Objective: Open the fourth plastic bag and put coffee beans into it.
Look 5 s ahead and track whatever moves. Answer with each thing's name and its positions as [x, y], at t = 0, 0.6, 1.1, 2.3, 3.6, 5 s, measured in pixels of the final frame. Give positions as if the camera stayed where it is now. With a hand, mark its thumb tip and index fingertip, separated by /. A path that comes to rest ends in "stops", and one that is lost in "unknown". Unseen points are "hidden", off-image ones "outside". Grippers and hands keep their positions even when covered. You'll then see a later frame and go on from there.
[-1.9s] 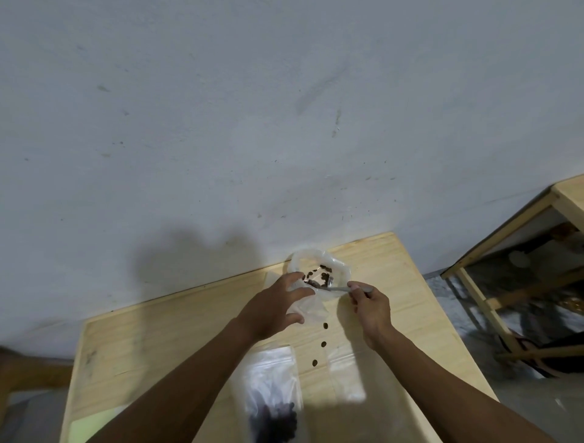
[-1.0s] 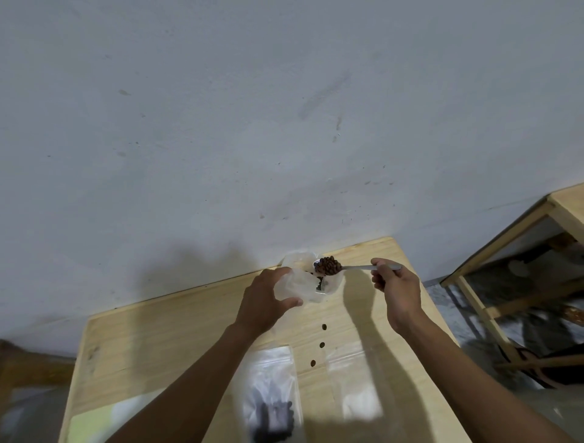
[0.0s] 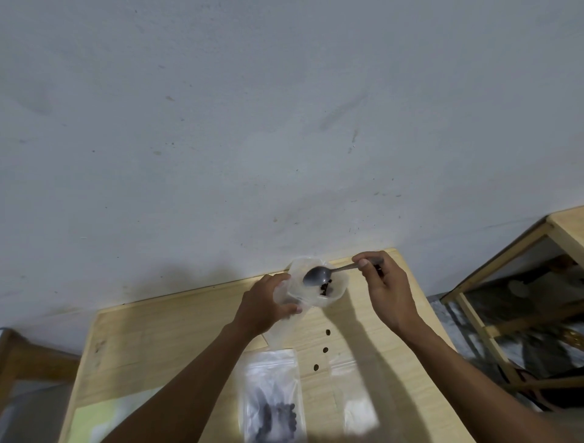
metal spoon: [339, 269] [338, 275] [348, 284] [359, 280] [379, 326] [369, 349]
translucent zip bag: [289, 308] [311, 277] [320, 270] [318, 294] [262, 358] outside
left hand: [301, 309]/[289, 277] [307, 323]/[308, 284] [308, 318]/[312, 280] [308, 316]/[303, 277] [282, 306]/[264, 284] [278, 305]/[278, 308]
right hand: [363, 260]/[354, 260] [355, 277]/[348, 272] [368, 290]/[362, 284] [384, 279]/[377, 276] [414, 325]/[401, 326] [306, 312]/[311, 311]

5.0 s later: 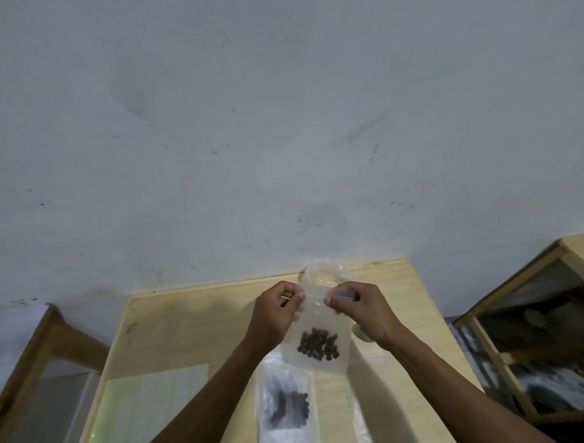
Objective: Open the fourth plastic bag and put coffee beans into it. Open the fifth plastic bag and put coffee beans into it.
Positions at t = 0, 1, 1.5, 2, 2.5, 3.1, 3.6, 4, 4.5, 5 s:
translucent zip bag: [318, 332] [297, 342] [288, 373] [288, 399] [290, 388] stops
translucent zip bag: [372, 402] [372, 402] [372, 402] [372, 402] [374, 404] [354, 351] [325, 278] [318, 283] [312, 288] [318, 269]
left hand: [301, 294]/[301, 297] [276, 308]/[279, 313] [264, 372]/[266, 361] [267, 389]/[256, 373] [355, 378]/[356, 370] [346, 304]/[348, 309] [321, 259]/[324, 262] [312, 264]/[315, 268] [307, 268]/[306, 280] [304, 290]/[299, 296]
right hand: [326, 301]/[330, 301] [318, 308]/[319, 314] [304, 344]/[305, 333] [305, 372]/[306, 349] [390, 376]/[394, 361] [365, 329]/[350, 312] [327, 267]/[324, 256] [318, 273]/[311, 261] [321, 287]/[321, 298] [341, 276]/[341, 279]

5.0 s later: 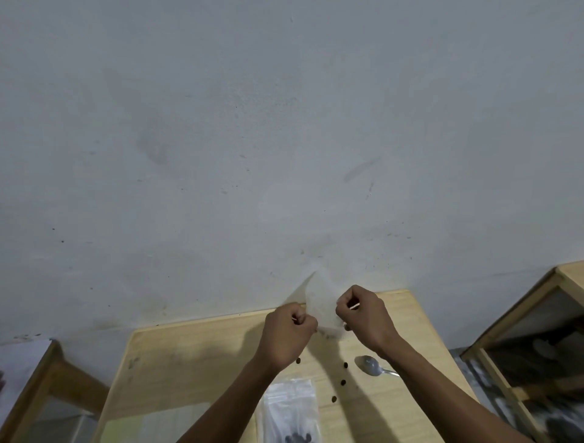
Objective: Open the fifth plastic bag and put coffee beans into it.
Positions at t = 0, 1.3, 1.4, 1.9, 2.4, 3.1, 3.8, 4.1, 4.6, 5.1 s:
metal spoon: [383, 371] [383, 371] [383, 371] [391, 373] [385, 362] [366, 311] [368, 308] [364, 320] [366, 312] [367, 329]
translucent zip bag: [320, 301] [340, 328] [343, 333] [331, 340] [321, 315] [327, 304] [329, 307] [339, 305] [338, 306] [346, 320]
clear plastic bowl: [330, 326] [330, 326] [330, 326] [330, 326] [330, 326] [330, 326] [330, 326] [346, 309] [348, 307] [349, 318]
left hand: [308, 322]/[303, 328] [347, 346]/[334, 304] [344, 347]/[335, 311] [330, 352]/[315, 323] [317, 331]/[306, 308] [320, 340]/[319, 317] [318, 344]/[320, 322] [326, 339]/[327, 318] [322, 343]/[322, 323] [326, 356]/[328, 336]
right hand: [343, 307]/[343, 310] [341, 323]/[352, 317] [346, 325]/[353, 322] [407, 378]/[404, 371] [405, 369]/[395, 370] [387, 327]/[376, 319] [379, 328]/[368, 321] [385, 341]/[370, 328] [385, 319]/[383, 314] [388, 332]/[380, 330]

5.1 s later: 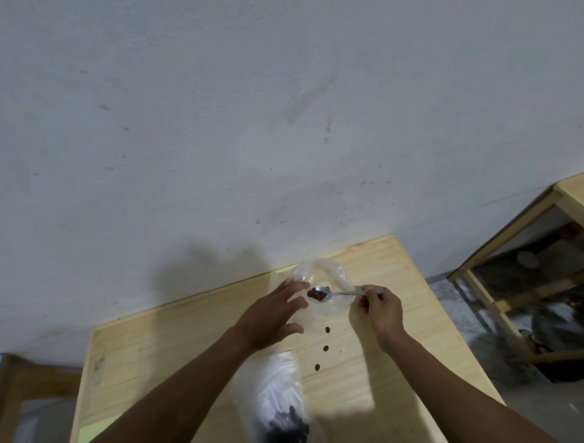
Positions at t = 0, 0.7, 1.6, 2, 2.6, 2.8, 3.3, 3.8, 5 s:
metal spoon: [345, 293] [347, 290] [333, 274] [348, 250] [346, 277] [348, 285] [371, 274] [366, 280] [372, 278]
translucent zip bag: [306, 315] [297, 318] [289, 305] [278, 304] [282, 300] [287, 298] [312, 304] [320, 300] [319, 315]
clear plastic bowl: [324, 285] [321, 289] [312, 282] [312, 282] [328, 273] [330, 274] [343, 278] [350, 273] [344, 273]
left hand: [302, 329]/[302, 308] [298, 335]/[296, 309] [304, 308]/[287, 279] [291, 310]/[275, 281] [304, 300]/[295, 272] [310, 298]/[303, 272] [328, 307]/[320, 284] [332, 308]/[325, 281] [317, 328]/[320, 293]
right hand: [370, 290]/[361, 290] [373, 286]/[364, 285] [356, 258]/[346, 263] [375, 242]/[364, 243] [363, 281]/[348, 279] [364, 286]/[352, 286] [395, 275]/[384, 272] [384, 294]/[370, 285] [398, 285]/[387, 279]

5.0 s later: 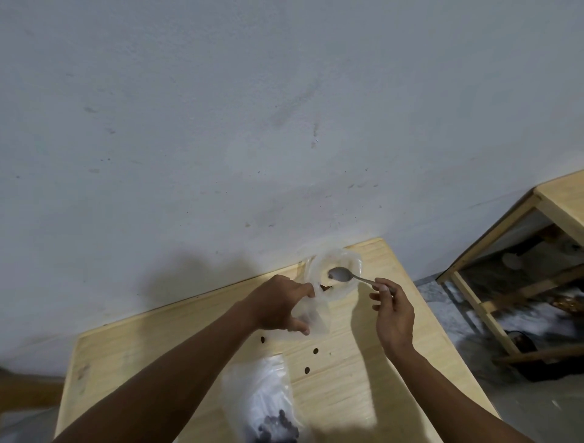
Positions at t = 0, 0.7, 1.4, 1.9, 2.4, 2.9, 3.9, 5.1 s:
metal spoon: [360, 279] [341, 289] [345, 299] [344, 304] [334, 304] [332, 303] [326, 302] [330, 290]
translucent zip bag: [308, 317] [296, 313] [295, 334] [301, 317] [284, 335] [278, 326] [282, 323] [281, 318]
clear plastic bowl: [333, 275] [323, 276] [321, 290] [321, 287] [314, 291] [311, 292] [310, 290] [299, 287]
left hand: [307, 331]/[310, 295] [297, 325]/[299, 289] [293, 348]/[301, 311] [300, 329]/[303, 298] [282, 348]/[290, 318] [277, 338]/[282, 309] [284, 336]/[286, 305] [282, 333]/[281, 297]
right hand: [385, 287]/[376, 281] [367, 297]/[357, 291] [377, 301]/[365, 301] [366, 305]/[356, 305] [362, 304]/[352, 304] [359, 303]/[349, 303] [349, 308]/[341, 308] [355, 299]/[347, 293]

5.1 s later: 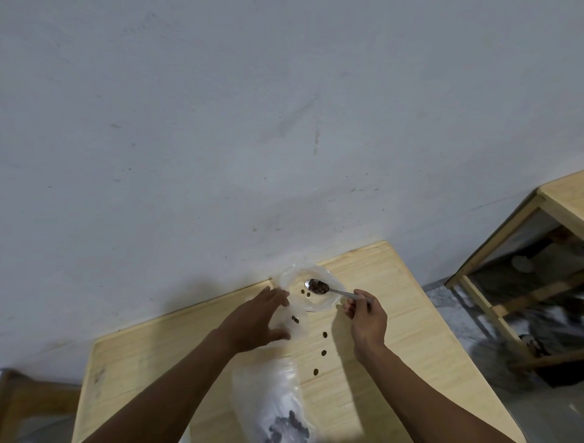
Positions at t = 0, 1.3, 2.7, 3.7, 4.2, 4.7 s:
metal spoon: [337, 291] [345, 295] [347, 279] [330, 350] stops
translucent zip bag: [289, 320] [287, 319] [244, 323] [286, 336] [289, 340] [288, 349]
left hand: [290, 334]/[289, 299] [292, 335]/[292, 291] [249, 322]/[228, 306] [299, 340]/[269, 308] [271, 312]/[268, 309] [267, 314]/[263, 317]
right hand: [362, 301]/[353, 295] [375, 295]/[364, 293] [386, 276]/[376, 274] [306, 316]/[296, 314] [296, 305]/[292, 308] [284, 308]/[285, 312]

